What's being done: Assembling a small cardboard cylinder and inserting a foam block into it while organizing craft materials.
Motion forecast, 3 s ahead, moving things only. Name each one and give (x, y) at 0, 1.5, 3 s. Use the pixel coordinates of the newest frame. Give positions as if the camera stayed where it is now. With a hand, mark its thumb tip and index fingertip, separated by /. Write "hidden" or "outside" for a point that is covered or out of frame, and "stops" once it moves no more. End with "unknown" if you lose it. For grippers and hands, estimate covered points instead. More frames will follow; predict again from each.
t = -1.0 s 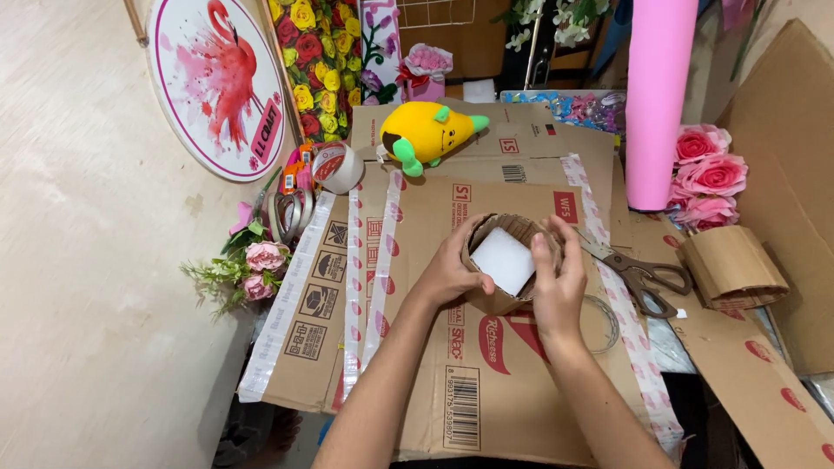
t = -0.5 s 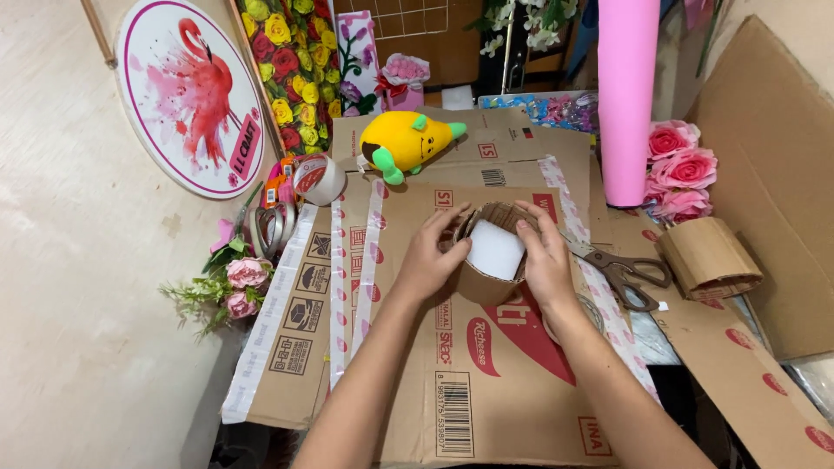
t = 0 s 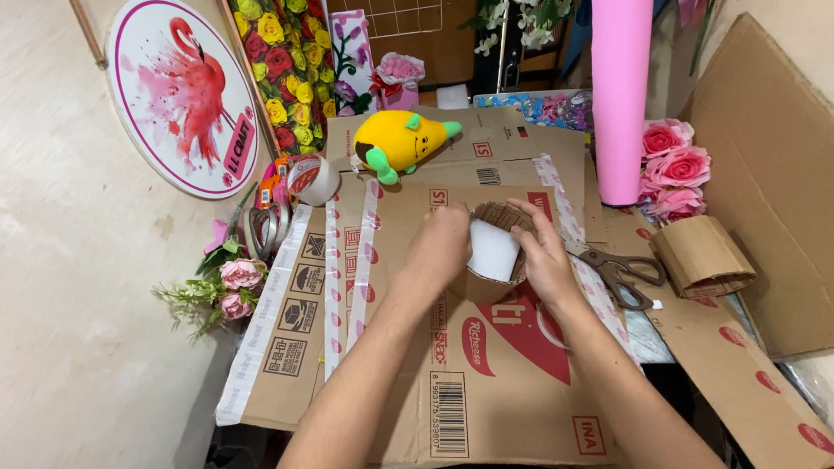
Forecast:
small cardboard cylinder: (494, 253) (515, 271) (493, 242)
white foam block: (491, 250) (511, 262) (501, 233)
left hand: (461, 233)/(461, 225) (483, 267)/(472, 249) (471, 264)/(445, 223)
right hand: (515, 232)/(509, 199) (523, 265)/(537, 241) (541, 277)/(550, 252)

